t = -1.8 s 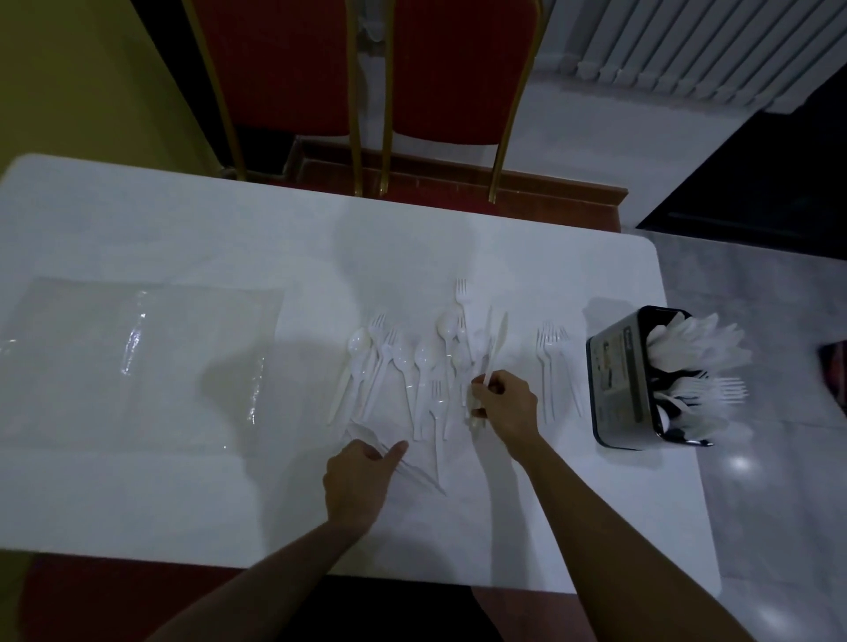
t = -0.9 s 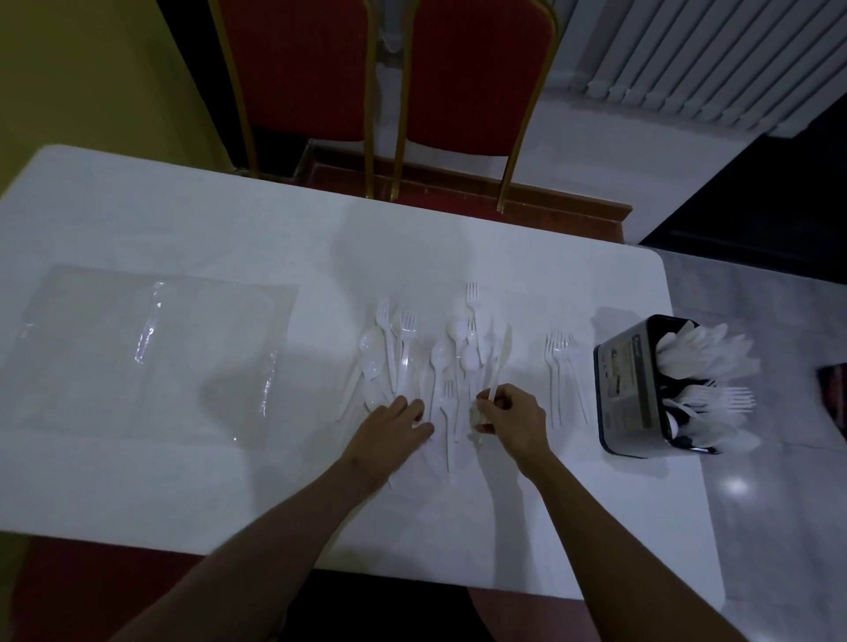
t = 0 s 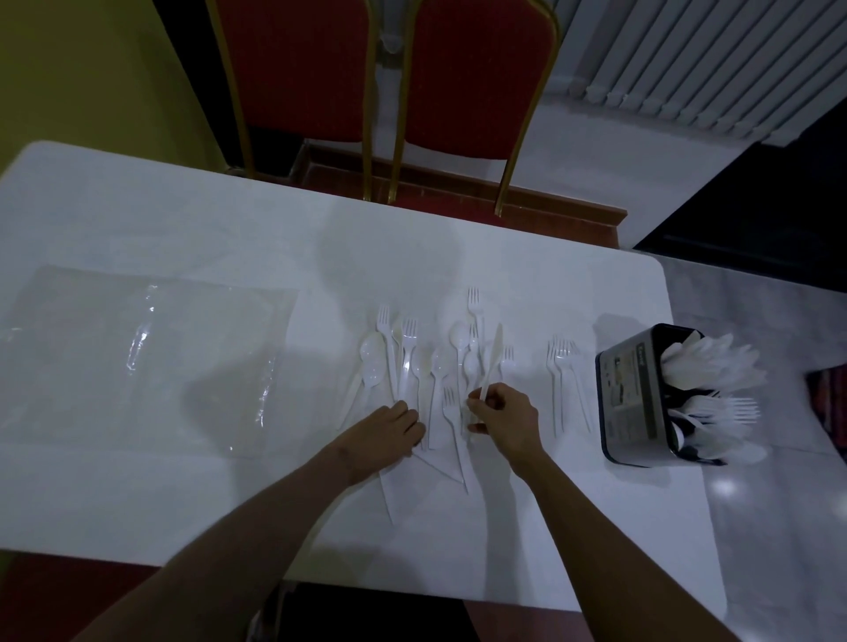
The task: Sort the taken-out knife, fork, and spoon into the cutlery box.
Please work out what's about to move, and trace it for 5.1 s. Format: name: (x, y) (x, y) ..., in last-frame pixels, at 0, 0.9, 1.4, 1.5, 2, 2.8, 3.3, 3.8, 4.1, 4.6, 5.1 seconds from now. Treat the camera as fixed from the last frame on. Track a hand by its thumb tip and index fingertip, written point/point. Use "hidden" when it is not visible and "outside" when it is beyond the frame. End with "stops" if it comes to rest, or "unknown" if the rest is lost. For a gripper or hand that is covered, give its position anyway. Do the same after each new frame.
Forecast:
bunch of white plastic knives: (490, 375) (508, 381) (503, 382) (502, 382) (629, 355) (769, 370) (758, 370) hidden hidden hidden hidden
white plastic knife: (418, 454) (361, 361) (337, 353) (342, 353) (497, 335) (720, 350) (724, 365) hidden hidden hidden hidden
left hand: (398, 456)/(405, 445) (396, 369)/(360, 370) (365, 343)/(348, 364) (342, 335)/(339, 350) (496, 303)/(506, 317) (714, 359)/(714, 364) (718, 367)/(711, 366) (662, 379)/(664, 365) (513, 368)/(508, 363) (521, 385)/(499, 389) (498, 367)/(492, 376)
right hand: (472, 402)/(471, 401) (489, 403)/(488, 403) (485, 406)/(486, 401) (485, 406)/(489, 397) (612, 361)/(612, 360) (764, 368)/(772, 372) (761, 364)/(756, 365) (758, 356)/(757, 334) (615, 352)/(604, 341) (597, 383)/(593, 382) (564, 380)/(582, 379)

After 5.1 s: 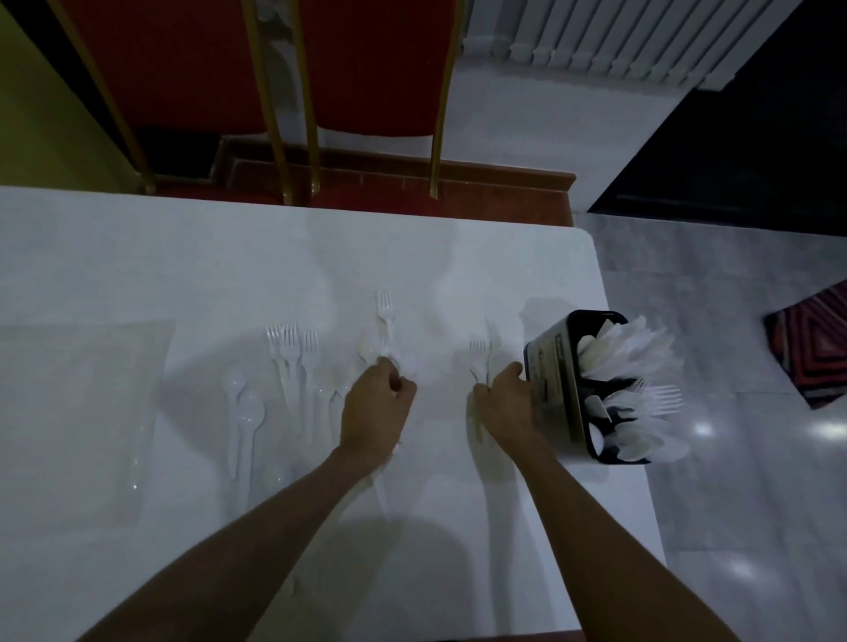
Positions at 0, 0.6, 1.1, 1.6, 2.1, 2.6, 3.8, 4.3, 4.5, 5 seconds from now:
bunch of white plastic forks: (483, 384) (479, 387) (476, 390) (679, 350) (642, 405) (666, 379) hidden hidden hidden hidden
white plastic fork: (389, 328) (387, 329) (385, 342) (536, 320) (595, 373) (607, 389) hidden hidden hidden hidden
bunch of white plastic forks: (373, 462) (373, 462) (373, 462) (373, 462) (373, 462) (373, 462) (373, 462) (373, 462) (372, 459) (383, 427)
left hand: (405, 380)/(398, 392) (404, 343)/(384, 347) (390, 350)/(386, 347) (551, 341)/(556, 344) (613, 388)/(597, 389) (617, 399)/(596, 398) (481, 374)/(511, 360) (284, 431)/(272, 439) (292, 482)/(258, 505) (282, 433)/(272, 448)
right hand: (485, 382)/(507, 377) (472, 397)/(483, 409) (464, 402)/(476, 407) (644, 364)/(660, 368) (613, 414)/(659, 418) (646, 386)/(673, 396) (584, 384)/(572, 356) (385, 459)/(393, 459) (363, 476)/(384, 474) (378, 444)/(386, 448)

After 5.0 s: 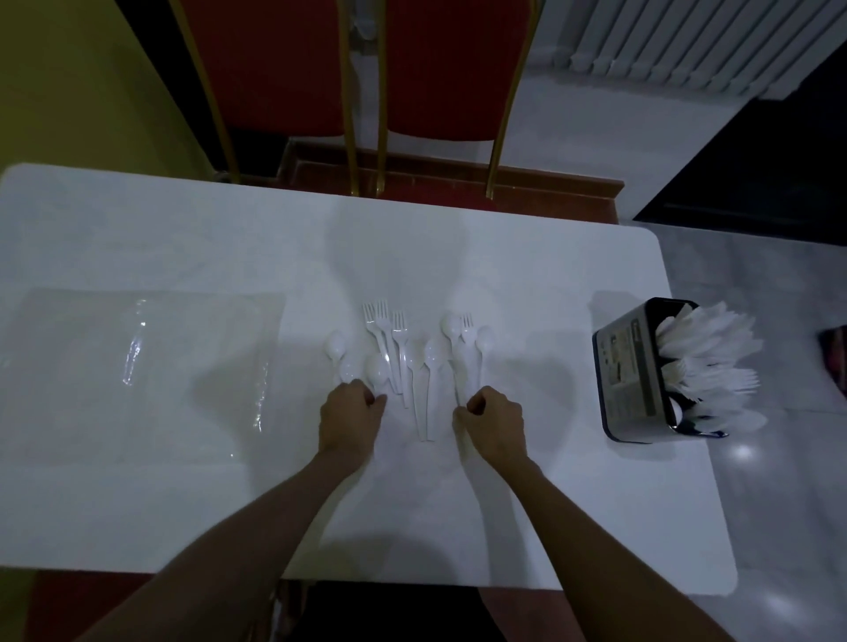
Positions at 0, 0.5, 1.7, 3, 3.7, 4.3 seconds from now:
bunch of white plastic forks: (392, 349) (397, 352) (395, 354) (532, 300) (718, 354) (721, 361)
bunch of white plastic forks: (463, 397) (481, 363) (480, 365) (630, 319) (754, 362) (757, 371)
left hand: (382, 393)/(372, 406) (404, 342)/(387, 354) (400, 354)/(394, 364) (541, 317)/(536, 302) (729, 365)/(710, 357) (733, 372)/(717, 368)
right hand: (463, 410)/(470, 414) (477, 362)/(481, 373) (466, 378)/(473, 388) (598, 339)/(631, 369) (727, 374)/(753, 387) (737, 375)/(746, 375)

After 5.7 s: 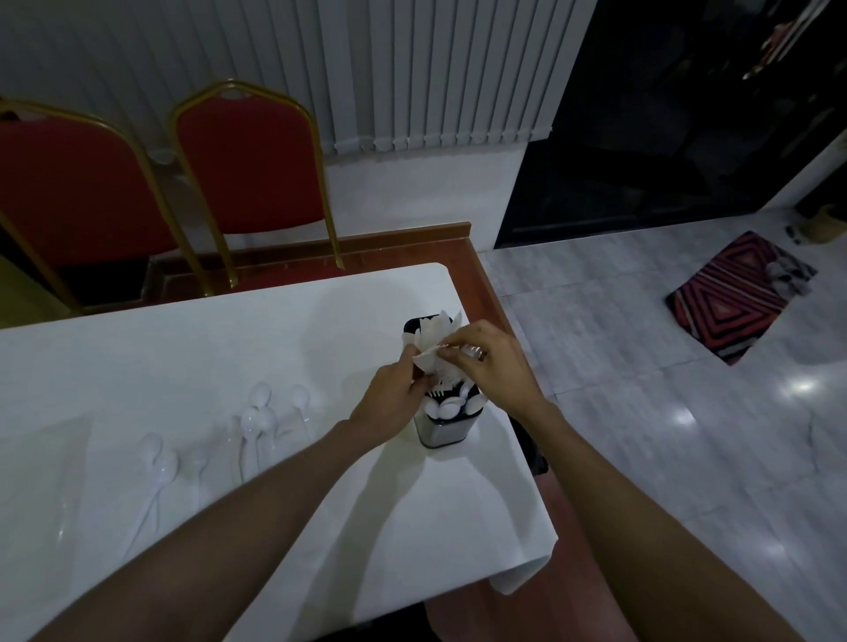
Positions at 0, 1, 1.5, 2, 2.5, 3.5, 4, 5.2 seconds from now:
bunch of white plastic forks: (427, 368) (424, 377) (425, 375) (384, 349) (424, 382) hidden hidden hidden
bunch of white plastic forks: (463, 357) (441, 359) hidden hidden hidden hidden hidden hidden
bunch of white plastic spoons: (156, 486) (156, 486) (156, 486) (156, 486) (156, 486) (155, 487) (190, 476) (192, 478)
left hand: (427, 372)/(426, 359) (423, 378)/(419, 379) (428, 377)/(422, 381) (389, 350)/(390, 350) (416, 387)/(410, 389) (165, 511)/(137, 513) (177, 490)/(169, 494) (196, 495)/(166, 508)
right hand: (444, 352)/(443, 345) (427, 348)/(425, 333) (435, 357)/(428, 355) (450, 358)/(434, 352) (461, 366)/(442, 353) (297, 435)/(314, 419) (250, 450)/(273, 446) (272, 444)/(294, 431)

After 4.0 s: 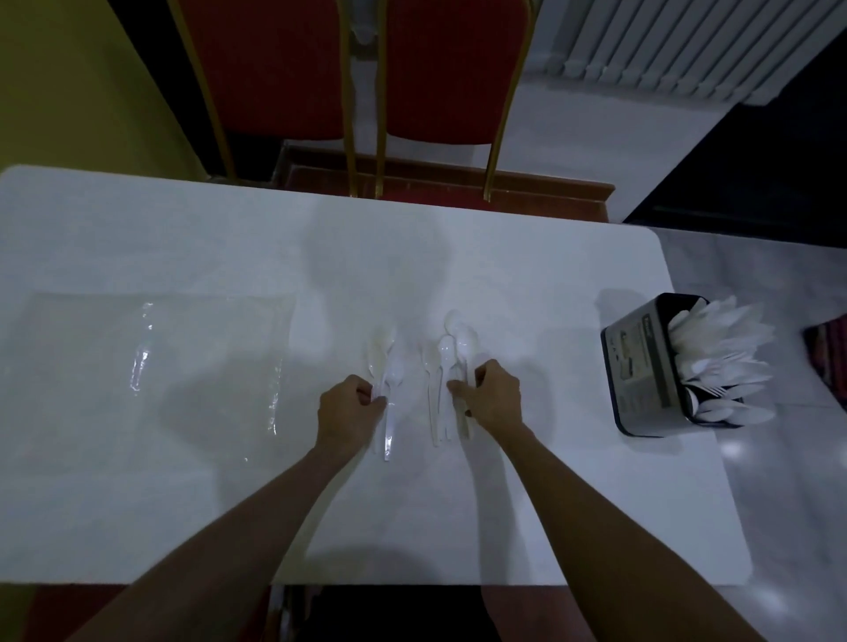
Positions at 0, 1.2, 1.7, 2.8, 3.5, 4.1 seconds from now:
bunch of white plastic spoons: (384, 387) (390, 386) (392, 393) (367, 390) (458, 353) (798, 348)
bunch of white plastic spoons: (462, 376) (478, 368) (451, 384) (434, 395) (523, 360) outside
left hand: (382, 399)/(372, 400) (397, 409)/(377, 414) (397, 417)/(378, 416) (391, 411)/(381, 408) (459, 356)/(455, 358) (721, 353)/(722, 349)
right hand: (451, 380)/(472, 383) (470, 380)/(488, 373) (435, 393)/(456, 398) (419, 404)/(438, 396) (503, 369)/(518, 375) (840, 366)/outside

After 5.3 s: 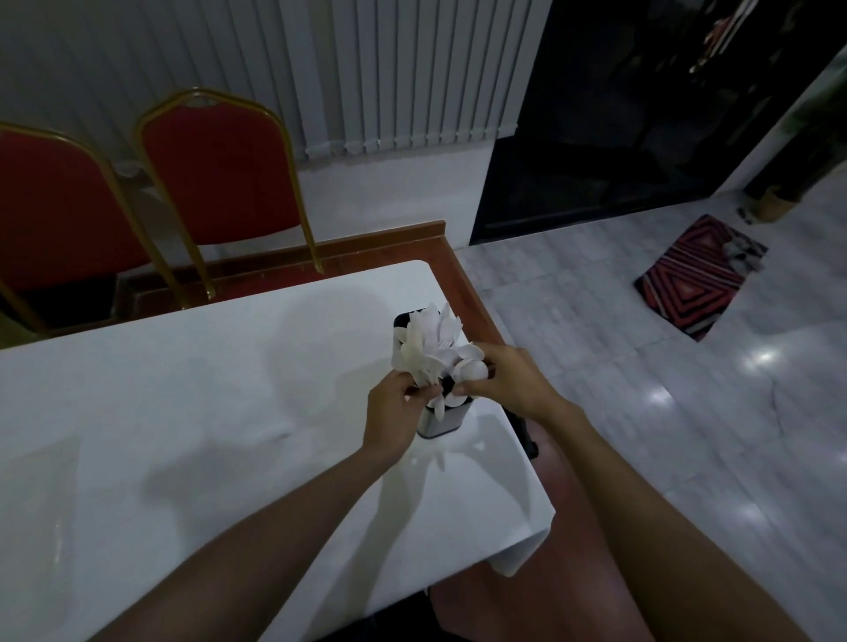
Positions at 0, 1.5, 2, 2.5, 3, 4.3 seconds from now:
black and grey cutlery box: (434, 389) (434, 389) (434, 389) (434, 389) (434, 389) (307, 336)
bunch of white plastic spoons: (423, 371) (420, 375) (413, 382) (432, 389) hidden hidden
bunch of white plastic spoons: (463, 373) (455, 384) (449, 401) hidden hidden hidden
left hand: (437, 387)/(433, 387) (435, 385)/(434, 384) (421, 386)/(424, 386) (445, 397)/(424, 377) (430, 395)/(440, 380) (264, 340)/(247, 320)
right hand: (454, 391)/(457, 366) (444, 365)/(445, 359) (448, 422)/(440, 393) (452, 402)/(450, 383) (438, 428)/(445, 374) (344, 351)/(350, 308)

